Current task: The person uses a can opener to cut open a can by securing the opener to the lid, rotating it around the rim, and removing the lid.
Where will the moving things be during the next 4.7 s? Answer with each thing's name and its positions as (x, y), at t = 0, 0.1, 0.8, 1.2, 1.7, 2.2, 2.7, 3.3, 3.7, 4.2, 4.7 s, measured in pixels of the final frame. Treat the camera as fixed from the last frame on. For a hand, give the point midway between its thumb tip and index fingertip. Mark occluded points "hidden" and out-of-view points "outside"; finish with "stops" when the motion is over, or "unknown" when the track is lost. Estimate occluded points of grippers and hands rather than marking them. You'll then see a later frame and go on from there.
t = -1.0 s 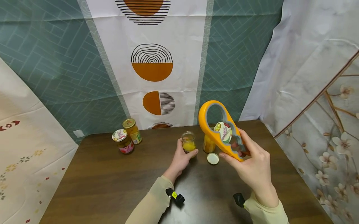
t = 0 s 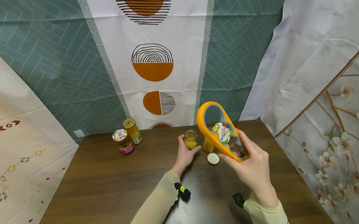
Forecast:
orange and gray jar opener: (220, 131) (220, 131) (219, 132) (219, 131) (219, 130) (216, 132) (198, 148) (191, 158) (192, 160) (192, 162) (191, 164)
white printed jar lid: (221, 133) (221, 133) (220, 133) (220, 133) (220, 132) (217, 133) (199, 149) (193, 159) (194, 161) (194, 164) (194, 165)
left hand: (192, 140) (192, 140) (190, 142) (191, 142) (189, 142) (176, 139) (179, 144) (190, 153) (191, 155) (192, 158) (192, 160)
right hand: (225, 143) (225, 143) (224, 144) (224, 143) (225, 143) (220, 144) (207, 157) (202, 165) (202, 166) (202, 169) (202, 170)

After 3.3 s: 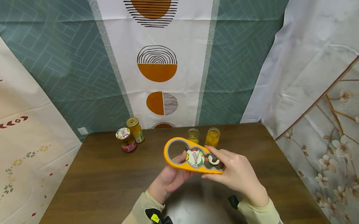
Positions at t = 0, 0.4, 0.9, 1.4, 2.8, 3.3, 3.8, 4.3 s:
orange and gray jar opener: (193, 156) (193, 158) (194, 161) (193, 162) (193, 166) (192, 166) (200, 150) (219, 136)
white printed jar lid: (195, 158) (196, 160) (196, 162) (195, 164) (196, 167) (195, 166) (193, 162) (188, 154)
left hand: (192, 151) (193, 153) (194, 157) (194, 158) (195, 164) (194, 163) (192, 157) (186, 150)
right hand: (203, 163) (203, 165) (204, 167) (204, 169) (203, 169) (202, 169) (212, 157) (225, 147)

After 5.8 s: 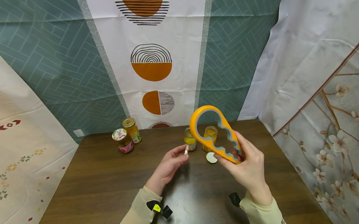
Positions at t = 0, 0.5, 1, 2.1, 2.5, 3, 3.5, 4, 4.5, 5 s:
orange and gray jar opener: (215, 134) (214, 133) (214, 134) (214, 134) (213, 134) (212, 134) (209, 136) (200, 143) (193, 169) (194, 174)
white printed jar lid: (186, 151) (187, 154) (191, 157) stops
left hand: (186, 151) (188, 154) (193, 157) (192, 163) (192, 163) (192, 163) (191, 163) (158, 151) (113, 148) (122, 139)
right hand: (221, 145) (221, 144) (221, 144) (222, 145) (222, 145) (221, 145) (216, 146) (205, 154) (202, 179) (204, 182)

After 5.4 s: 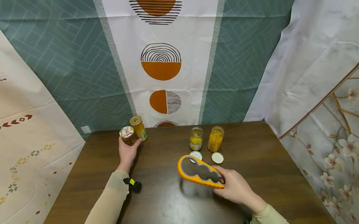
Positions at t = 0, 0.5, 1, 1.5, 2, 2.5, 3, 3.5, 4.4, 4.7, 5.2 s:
orange and gray jar opener: (200, 172) (198, 171) (198, 156) (189, 141) (186, 147) (185, 148) (188, 149) stops
dark jar with pink label: (130, 139) (130, 140) (141, 145) (176, 154) (183, 159) hidden hidden hidden hidden hidden hidden
white printed jar lid: (127, 132) (126, 134) (139, 139) (177, 147) (185, 149) (186, 148) (190, 150) (192, 149) stops
left hand: (132, 136) (132, 138) (146, 143) (182, 152) (190, 156) (190, 154) (194, 156) (196, 156) stops
right hand: (210, 180) (208, 179) (208, 165) (200, 150) (194, 149) (195, 145) (199, 147) (198, 147) (198, 156) (199, 158) (200, 158)

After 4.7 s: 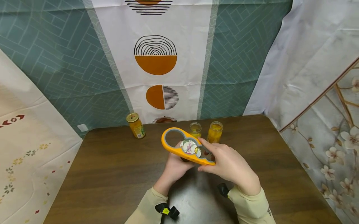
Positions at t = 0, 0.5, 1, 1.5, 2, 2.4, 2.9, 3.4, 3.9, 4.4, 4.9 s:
orange and gray jar opener: (187, 146) (188, 147) (189, 147) (190, 150) (191, 152) (190, 152) (190, 152) (190, 153) (189, 153) (189, 153) (193, 144)
left hand: (194, 153) (194, 154) (194, 155) (196, 160) (197, 162) (196, 163) (196, 163) (196, 164) (196, 163) (196, 161) (190, 155)
right hand: (196, 155) (197, 156) (198, 156) (200, 158) (201, 156) (202, 155) (205, 156) (205, 157) (205, 156) (206, 156) (209, 150)

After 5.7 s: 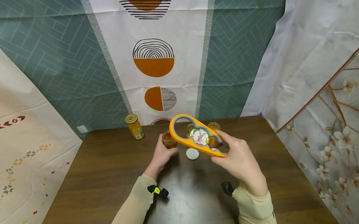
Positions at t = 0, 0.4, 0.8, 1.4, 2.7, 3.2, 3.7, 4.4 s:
orange and gray jar opener: (198, 136) (198, 135) (196, 136) (194, 137) (186, 145) (181, 151) stops
dark jar with pink label: (169, 140) (166, 133) stops
white printed jar lid: (200, 137) (200, 137) (198, 137) (196, 138) (188, 146) (183, 152) stops
left hand: (173, 142) (170, 135) (170, 134) (170, 133) (150, 135) (171, 141) (180, 144) (179, 146)
right hand: (212, 144) (211, 144) (210, 144) (208, 144) (200, 151) (196, 155) stops

